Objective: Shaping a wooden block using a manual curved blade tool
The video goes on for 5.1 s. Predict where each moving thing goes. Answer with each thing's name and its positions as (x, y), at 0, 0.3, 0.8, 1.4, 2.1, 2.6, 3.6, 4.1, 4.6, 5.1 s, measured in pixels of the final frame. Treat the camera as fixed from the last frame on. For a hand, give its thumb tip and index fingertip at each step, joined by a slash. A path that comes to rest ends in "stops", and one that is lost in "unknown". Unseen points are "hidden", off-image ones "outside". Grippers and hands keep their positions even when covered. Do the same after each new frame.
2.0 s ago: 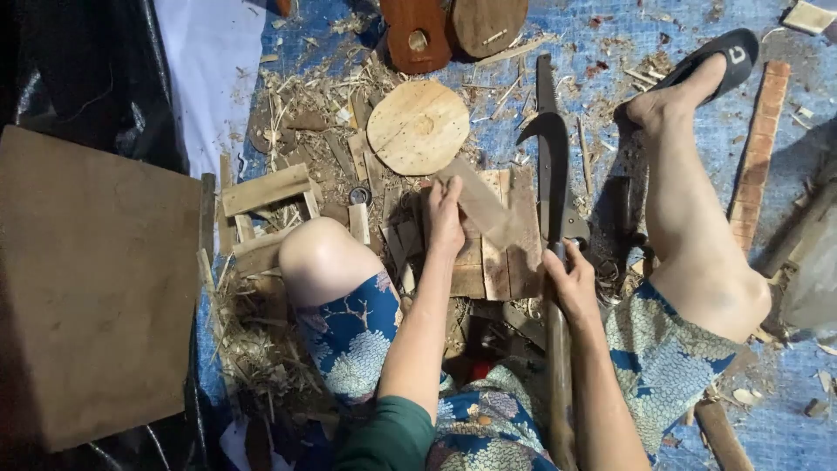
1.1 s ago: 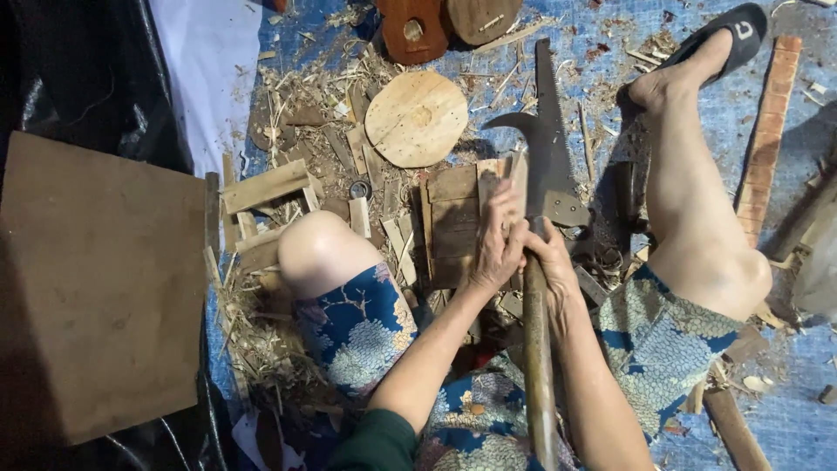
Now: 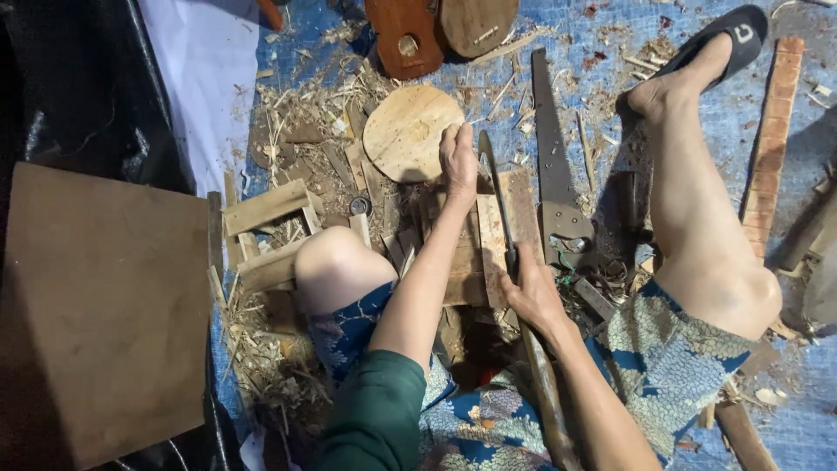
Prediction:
long-handled curved blade tool: (510, 255) (507, 252) (505, 252) (504, 250) (511, 249) (516, 248) (513, 255) (513, 250) (523, 252) (525, 246)
small rectangular wooden block: (471, 162) (473, 159) (466, 158) (470, 158) (473, 155) (476, 150) (477, 146) (472, 150) stops
left hand: (468, 123)/(471, 136) (469, 124)/(473, 134) (459, 123)/(459, 126) (467, 127)/(465, 127) (480, 126)/(487, 136) (489, 124)/(494, 135) (481, 118)/(492, 134) (476, 123)/(482, 129) (488, 126)/(495, 135) (477, 127)/(486, 146)
right hand: (501, 274)/(508, 251) (499, 263)/(504, 246) (493, 270)/(496, 247) (492, 273)/(502, 256) (498, 268)/(508, 250) (505, 273)/(513, 248) (508, 274)/(516, 259) (502, 271)/(506, 249) (506, 277)/(513, 248) (513, 271)/(526, 244)

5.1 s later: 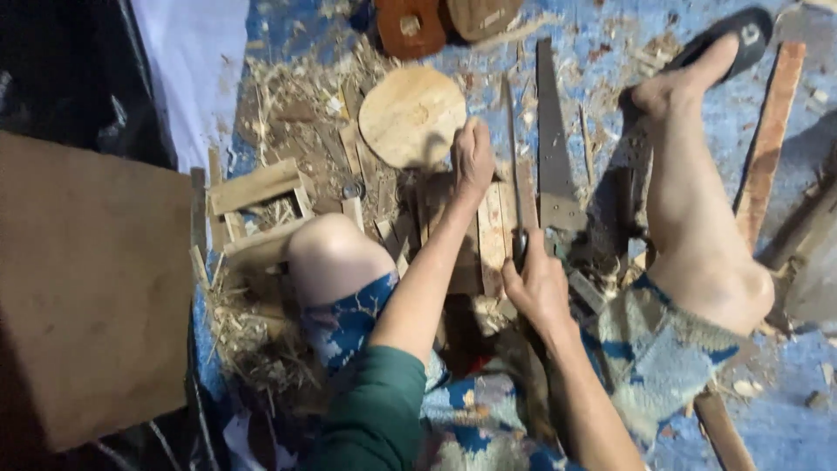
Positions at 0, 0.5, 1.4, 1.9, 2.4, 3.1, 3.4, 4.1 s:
long-handled curved blade tool: (519, 241) (514, 242) (510, 241) (538, 242) (539, 244) (531, 244) (524, 249) (503, 259)
small rectangular wooden block: (472, 147) (472, 147) (477, 134) (478, 162) (466, 180) (462, 178) (464, 182) (470, 177)
left hand: (479, 118)/(486, 137) (482, 119)/(487, 131) (481, 116)/(496, 125) (470, 131)/(468, 130) (454, 186)/(451, 159) (453, 184)/(451, 164) (458, 174)/(454, 163) (469, 187)/(466, 169)
right hand: (507, 265)/(520, 238) (502, 264)/(515, 244) (504, 260)/(517, 234) (520, 251)/(527, 245) (522, 259)/(528, 247) (517, 263)/(524, 249) (511, 262)/(516, 252) (490, 283)/(493, 248)

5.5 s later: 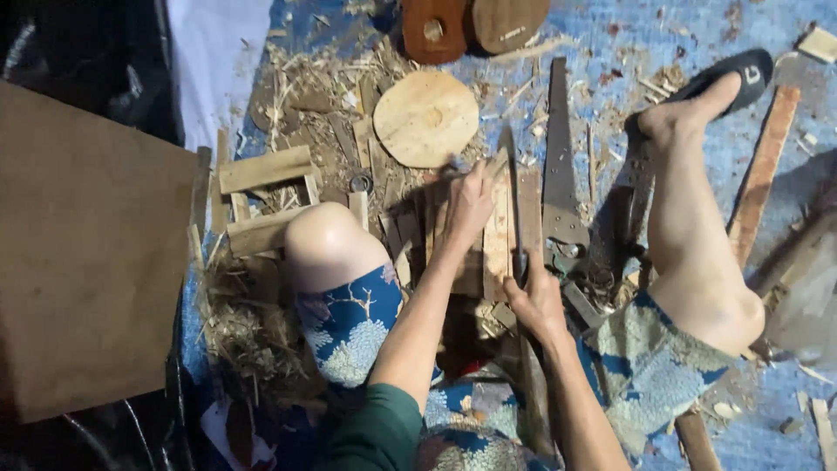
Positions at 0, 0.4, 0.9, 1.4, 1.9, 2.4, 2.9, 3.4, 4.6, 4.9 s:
long-handled curved blade tool: (519, 259) (517, 258) (524, 255) (520, 252) (516, 255) (524, 254) (534, 253) (537, 251) (522, 252) (516, 243)
left hand: (492, 176)/(497, 159) (493, 179)/(492, 162) (493, 177)/(496, 159) (489, 179)/(491, 162) (488, 164)/(482, 164) (484, 177)/(487, 155) (484, 185)/(485, 171) (482, 181)/(483, 153) (486, 184)/(496, 157) (491, 170)/(490, 142)
right hand: (507, 282)/(515, 253) (504, 279)/(509, 254) (513, 276)/(518, 253) (509, 270)/(516, 251) (499, 279)/(506, 257) (511, 277)/(517, 251) (516, 277)/(524, 243) (520, 275)/(529, 240) (508, 274)/(514, 251) (504, 262)/(510, 244)

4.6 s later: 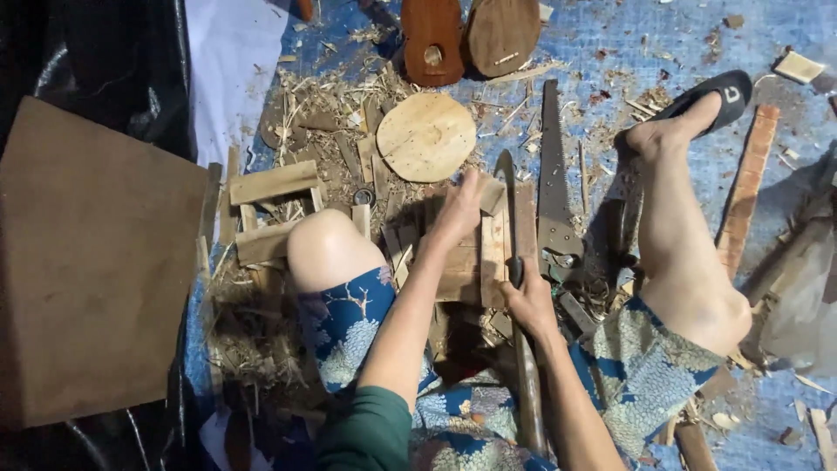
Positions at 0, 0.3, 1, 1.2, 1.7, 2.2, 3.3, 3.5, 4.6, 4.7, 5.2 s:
long-handled curved blade tool: (515, 266) (510, 258) (523, 261) (514, 261) (515, 267) (520, 270) (523, 267) (520, 272) (528, 271) (531, 273) (517, 258)
small rectangular wooden block: (487, 192) (485, 185) (490, 190) (482, 186) (481, 190) (480, 209) (473, 234) (476, 233) (474, 228) (476, 226) (485, 222)
left hand: (479, 200)/(487, 176) (484, 187)/(482, 162) (480, 184)/(481, 167) (478, 178)/(475, 167) (466, 187)/(460, 174) (488, 225)/(475, 187) (482, 250)/(465, 220) (482, 240)/(470, 218) (482, 221)/(474, 227) (487, 220)/(476, 230) (487, 229)/(485, 232)
right hand: (503, 287)/(508, 265) (499, 276)/(504, 259) (511, 285)/(517, 260) (500, 274)/(514, 263) (506, 285)/(515, 283) (508, 286)/(518, 285) (522, 276)/(530, 273) (522, 277)/(528, 278) (521, 283)/(510, 275) (526, 283)/(516, 265) (508, 269)/(505, 263)

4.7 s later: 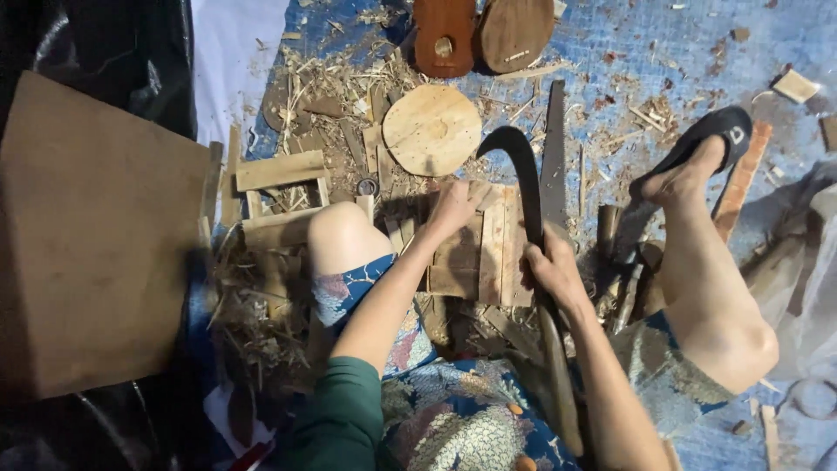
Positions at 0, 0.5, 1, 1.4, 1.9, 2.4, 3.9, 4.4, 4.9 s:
long-handled curved blade tool: (535, 242) (520, 228) (529, 229) (530, 224) (528, 233) (517, 241) (514, 233) (518, 227) (506, 229)
small rectangular wooden block: (480, 195) (488, 192) (488, 194) (491, 189) (487, 196) (489, 198) (494, 192) (495, 187) (488, 191)
left hand: (492, 189)/(479, 199) (490, 199)/(487, 202) (494, 194)/(492, 202) (499, 192)/(496, 190) (487, 206)/(488, 203) (496, 192)/(491, 202) (491, 204)/(491, 205) (495, 200)/(497, 192) (485, 198)/(485, 198)
right hand: (529, 251)/(520, 233) (510, 238)/(508, 232) (517, 239)/(519, 231) (521, 232)/(517, 226) (518, 240)/(514, 236) (509, 258)/(514, 248) (508, 243)/(506, 240) (510, 237)/(508, 232) (505, 242)/(509, 240)

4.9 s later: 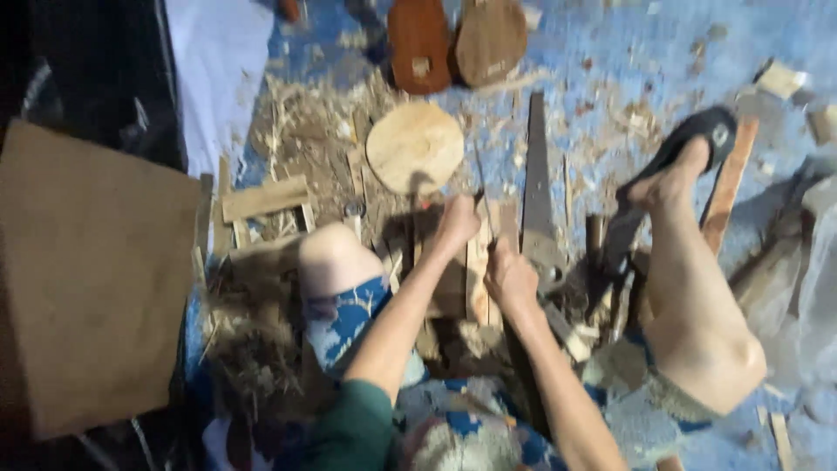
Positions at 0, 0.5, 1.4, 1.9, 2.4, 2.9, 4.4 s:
long-handled curved blade tool: (496, 245) (494, 268) (496, 255) (502, 260) (501, 258) (500, 249) (495, 254)
right hand: (495, 259)/(499, 256) (495, 287)/(499, 268) (492, 265)/(494, 263) stops

